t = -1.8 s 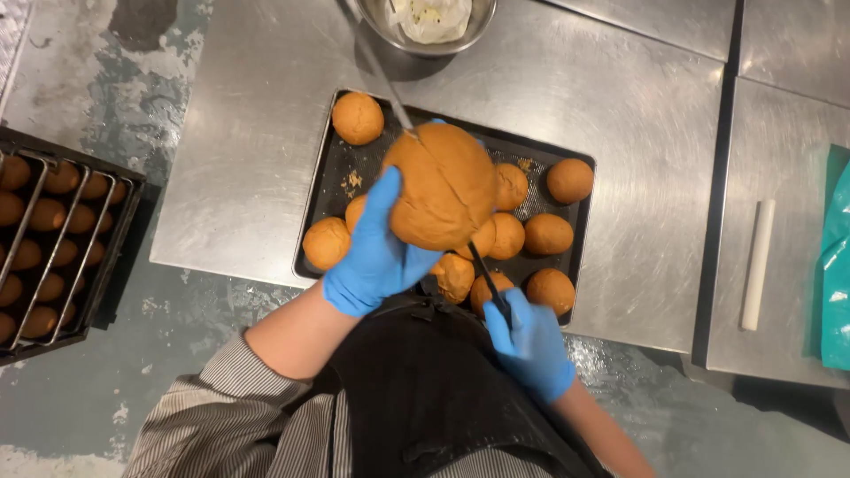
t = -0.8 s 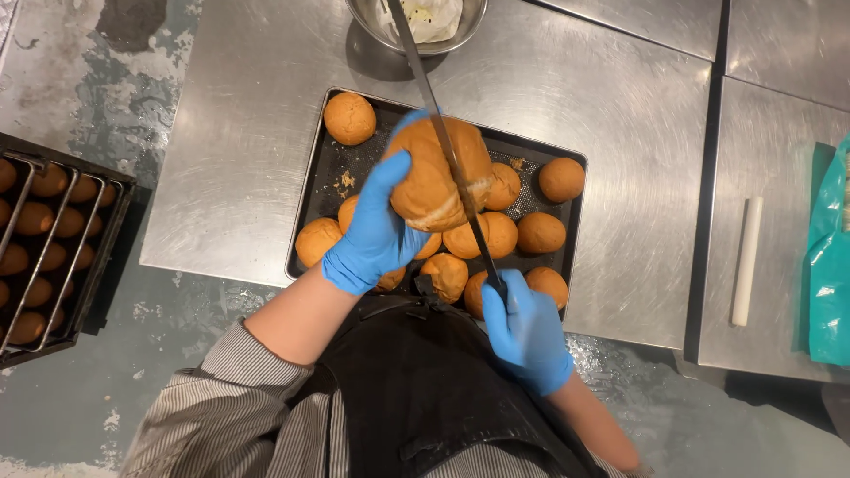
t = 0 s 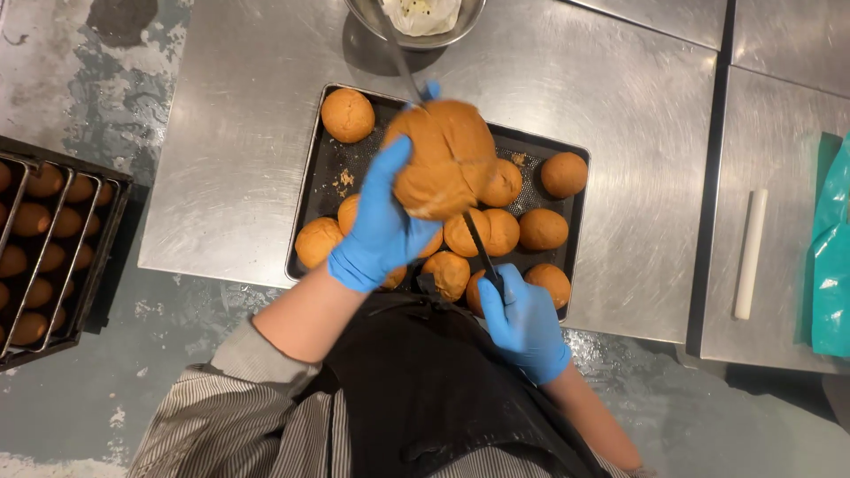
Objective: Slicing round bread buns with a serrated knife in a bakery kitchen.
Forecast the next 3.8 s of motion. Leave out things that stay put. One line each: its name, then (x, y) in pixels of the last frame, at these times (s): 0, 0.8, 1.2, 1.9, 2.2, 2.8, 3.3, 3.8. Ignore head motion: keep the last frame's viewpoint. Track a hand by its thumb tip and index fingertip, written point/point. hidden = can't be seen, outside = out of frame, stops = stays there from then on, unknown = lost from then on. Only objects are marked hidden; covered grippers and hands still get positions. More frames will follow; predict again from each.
long serrated knife: (420, 104) (538, 159) (568, 155) (549, 119) (597, 96) (393, 123) (411, 113) (406, 109)
round bread bun: (440, 159) (426, 135) (397, 129) stops
round bread bun: (467, 181) (467, 181) (467, 181) (439, 183) (376, 173) (404, 187) (434, 194) (443, 196)
left hand: (402, 142)/(442, 115) (441, 158)/(399, 119) (446, 172)/(419, 163) (413, 169)/(426, 166) (313, 164)/(370, 126) (373, 185)/(409, 126) (408, 190)/(433, 137) (399, 182)/(444, 139)
right hand: (483, 285)/(490, 287) (566, 282)/(573, 288) (577, 284)/(581, 287) (505, 165)/(501, 171) (530, 197)/(523, 222) (465, 282)/(466, 277) (473, 275)/(480, 268) (479, 278)/(484, 275)

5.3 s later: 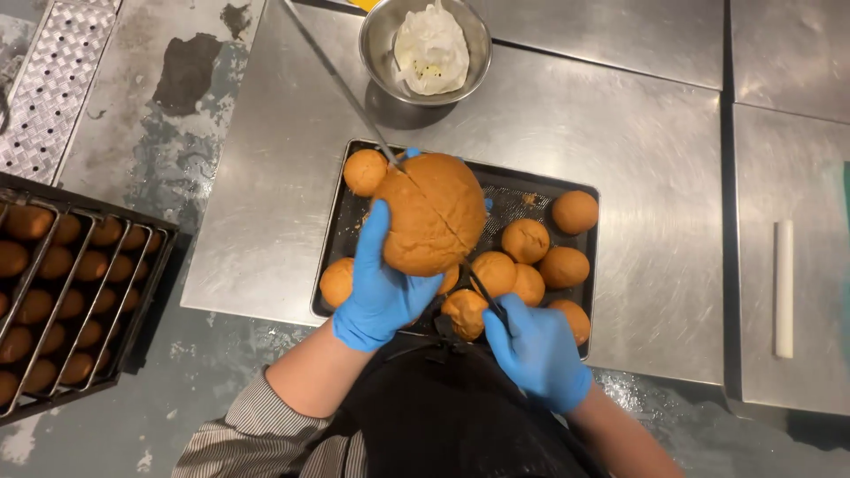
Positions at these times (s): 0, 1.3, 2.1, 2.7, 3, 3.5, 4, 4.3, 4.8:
long serrated knife: (396, 162) (456, 158) (436, 150) (653, 195) (648, 188) (667, 167) (541, 67) (501, 139) (519, 89)
round bread bun: (429, 214) (429, 202) (461, 193) (513, 154) (439, 165) stops
round bread bun: (575, 211) (575, 211) (575, 211) (575, 211) (589, 227) (572, 213) (437, 214) (367, 229) (398, 170)
left hand: (377, 204)/(425, 169) (412, 191)/(438, 154) (419, 185)/(458, 171) (463, 201)/(452, 172) (473, 230)/(458, 179) (483, 243)/(477, 192) (399, 211)/(434, 197) (316, 224)/(368, 200) (331, 170)/(387, 116)
right hand: (487, 319)/(498, 316) (499, 320)/(506, 318) (494, 311)/(503, 312) (604, 267)/(612, 283) (602, 232)/(604, 243) (577, 215)/(587, 217) (527, 183)/(520, 178) (529, 214)/(527, 214) (542, 256)/(535, 261)

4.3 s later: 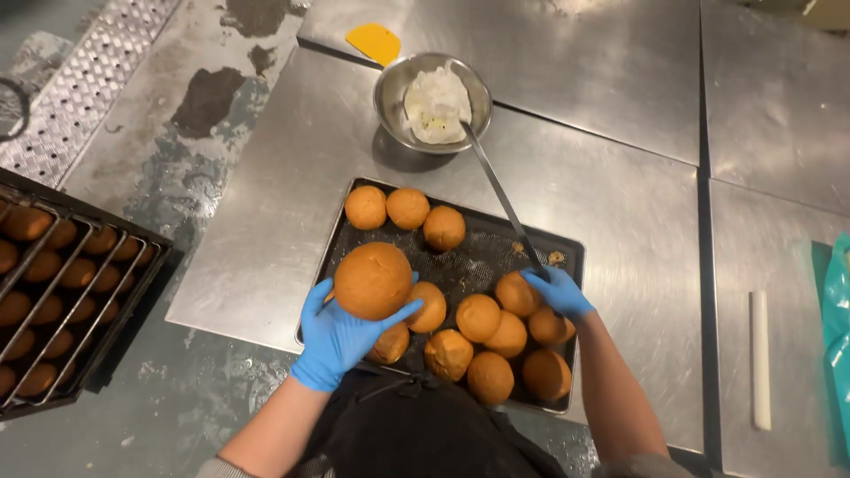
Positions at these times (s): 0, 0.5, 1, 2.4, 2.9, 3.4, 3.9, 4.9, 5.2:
long serrated knife: (505, 202) (529, 168) (443, 208) (426, 229) (424, 232) (414, 220) (487, 300) (451, 222) (451, 207)
round bread bun: (373, 280) (413, 233) (448, 261) (418, 259) (422, 255) (437, 274) (401, 259) (454, 256) (466, 260)
left hand: (325, 272)/(376, 251) (355, 232)/(409, 184) (409, 266)/(438, 213) (370, 246)/(427, 229) (380, 249)/(416, 210) (393, 260)/(443, 240) (351, 231)/(413, 220) (421, 242)/(449, 215) (430, 243)/(462, 218)
right hand: (527, 275)/(524, 274) (539, 325)/(532, 329) (492, 361)/(495, 354) (497, 380)/(505, 376) (495, 378)/(504, 380) (486, 385)/(493, 381) (518, 394)/(527, 388) (495, 372)/(499, 373) (485, 366)/(493, 372)

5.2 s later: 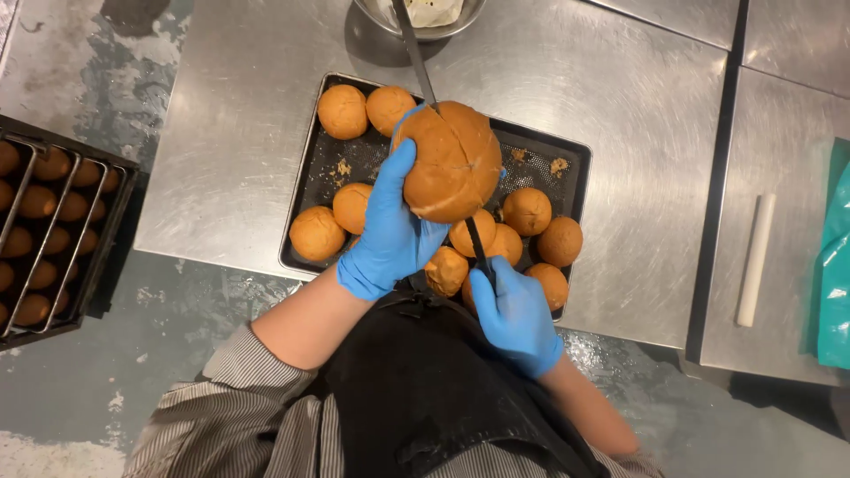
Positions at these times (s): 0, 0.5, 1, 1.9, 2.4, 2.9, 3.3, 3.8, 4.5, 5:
long serrated knife: (430, 104) (473, 137) (581, 166) (571, 97) (429, 134) (449, 133) (427, 131) (417, 200) (425, 142) (414, 131)
round bread bun: (446, 161) (468, 135) (504, 165) (499, 153) stops
round bread bun: (526, 211) (526, 211) (543, 234) (457, 208) (432, 195) (453, 204) (439, 190) (403, 192) (418, 171) (428, 184)
left hand: (402, 141)/(442, 112) (449, 126)/(452, 118) (504, 185)/(513, 155) (410, 192)/(456, 173) (397, 204)/(438, 167) (420, 208)/(446, 161) (398, 190)/(447, 158) (332, 160)/(414, 135) (364, 151)/(414, 121) (369, 166)/(430, 144)
right hand: (475, 279)/(485, 285) (521, 280)/(535, 288) (554, 224)/(556, 224) (538, 235)/(536, 239) (492, 293)/(497, 283) (490, 286)/(496, 280) (481, 287)/(489, 283) (508, 307)/(517, 298) (498, 303)/(506, 301) (498, 308)/(505, 308)

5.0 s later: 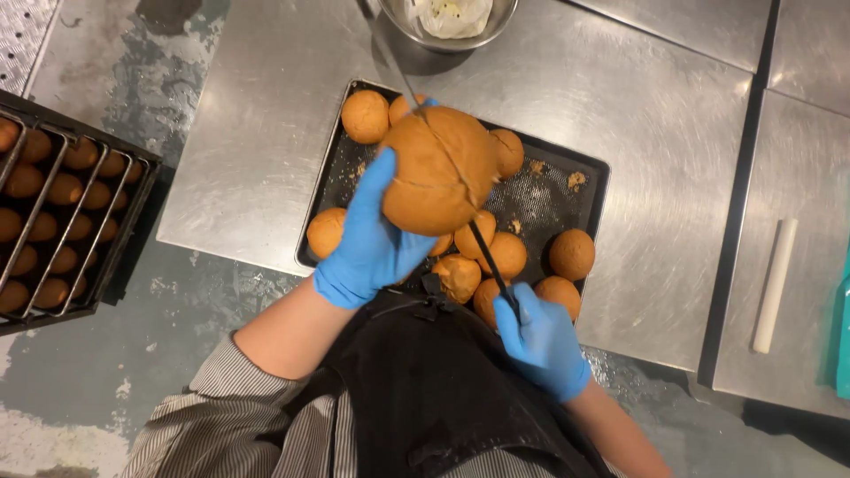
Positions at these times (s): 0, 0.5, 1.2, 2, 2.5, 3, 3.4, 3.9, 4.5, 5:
long serrated knife: (425, 122) (502, 226) (463, 110) (475, 110) (506, 120) (633, 202) (664, 200) (644, 168) (703, 141) (553, 115)
round bread bun: (438, 170) (411, 153) (462, 176) (488, 182) (518, 172) (544, 186) (551, 171) stops
round bread bun: (571, 254) (571, 254) (571, 254) (571, 254) (571, 254) (571, 254) (574, 253) (558, 250) (552, 223) (453, 170)
left hand: (380, 149)/(440, 133) (353, 118)/(429, 106) (428, 171)/(455, 119) (440, 154)/(459, 108) (503, 167)/(504, 144) (540, 188)/(543, 169) (550, 198)/(554, 155) (456, 231)/(452, 197) (469, 218)/(475, 190) (411, 155)/(474, 142)
right hand: (499, 304)/(506, 304) (533, 300)/(539, 290) (504, 298)/(506, 295) (497, 288)/(501, 290) (530, 281)/(535, 277) (590, 307)/(585, 312) (589, 254)/(590, 263) (564, 251)/(571, 256) (571, 226)/(574, 217) (546, 262)/(545, 254)

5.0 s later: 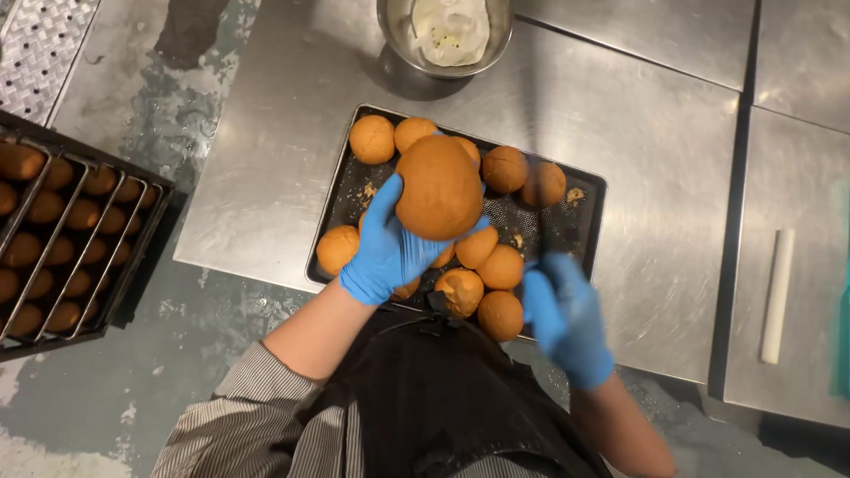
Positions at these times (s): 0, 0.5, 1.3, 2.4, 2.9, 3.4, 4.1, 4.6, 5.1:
long serrated knife: (534, 133) (437, 136) (436, 139) (412, 172) (399, 164) (411, 184) (442, 151) (438, 164) (446, 154)
round bread bun: (438, 187) (433, 187) (454, 199) (413, 190) (417, 208) (435, 221) (441, 193) (426, 171) (461, 199)
left hand: (394, 171)/(457, 159) (393, 180)/(425, 142) (415, 200)/(456, 179) (364, 170)/(417, 151) (363, 187)/(417, 164) (383, 190)/(446, 193) (408, 186)/(429, 142) (388, 155)/(413, 128) (417, 185)/(450, 157)
right hand: (534, 276)/(532, 269) (482, 299)/(486, 290) (478, 301)/(486, 299) (489, 318)/(498, 312) (483, 324)/(490, 320) (508, 321)/(519, 309) (498, 316)/(498, 306) (497, 326)/(499, 321) (489, 324)/(491, 320)

